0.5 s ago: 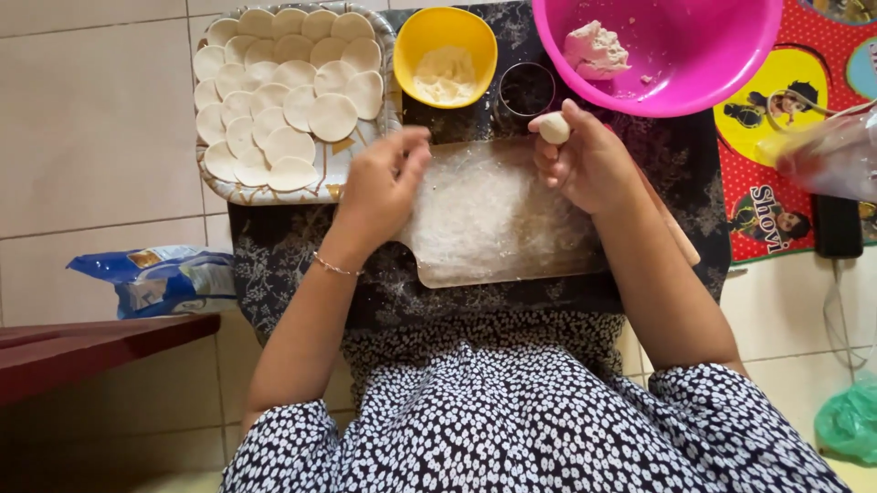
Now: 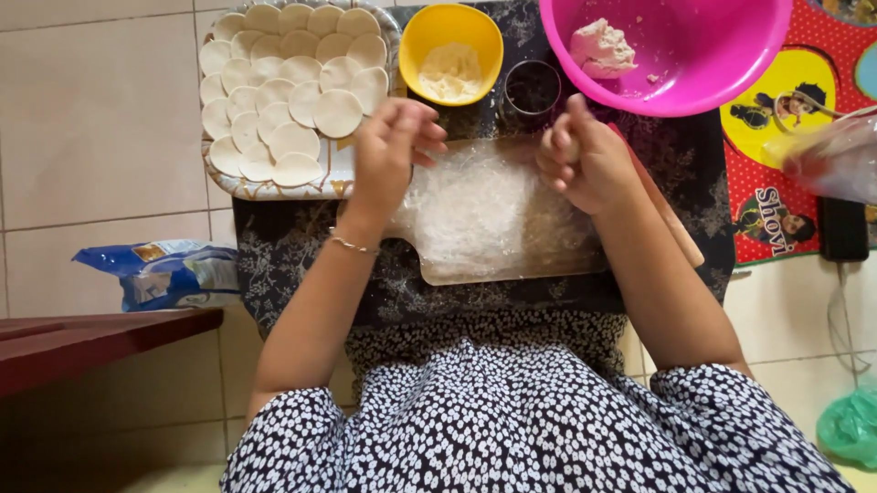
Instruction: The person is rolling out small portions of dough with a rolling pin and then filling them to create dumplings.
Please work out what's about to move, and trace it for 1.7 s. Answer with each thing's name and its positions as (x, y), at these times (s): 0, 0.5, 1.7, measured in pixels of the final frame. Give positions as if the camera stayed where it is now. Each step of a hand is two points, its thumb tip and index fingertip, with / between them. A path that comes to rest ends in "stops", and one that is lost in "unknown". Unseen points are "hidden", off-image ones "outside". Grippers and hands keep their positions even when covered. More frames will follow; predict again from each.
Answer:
left hand: (410, 108)/(428, 115) (452, 132)/(469, 146) (442, 134)/(463, 143)
right hand: (581, 102)/(566, 145) (548, 135)/(530, 121) (621, 103)/(600, 162)

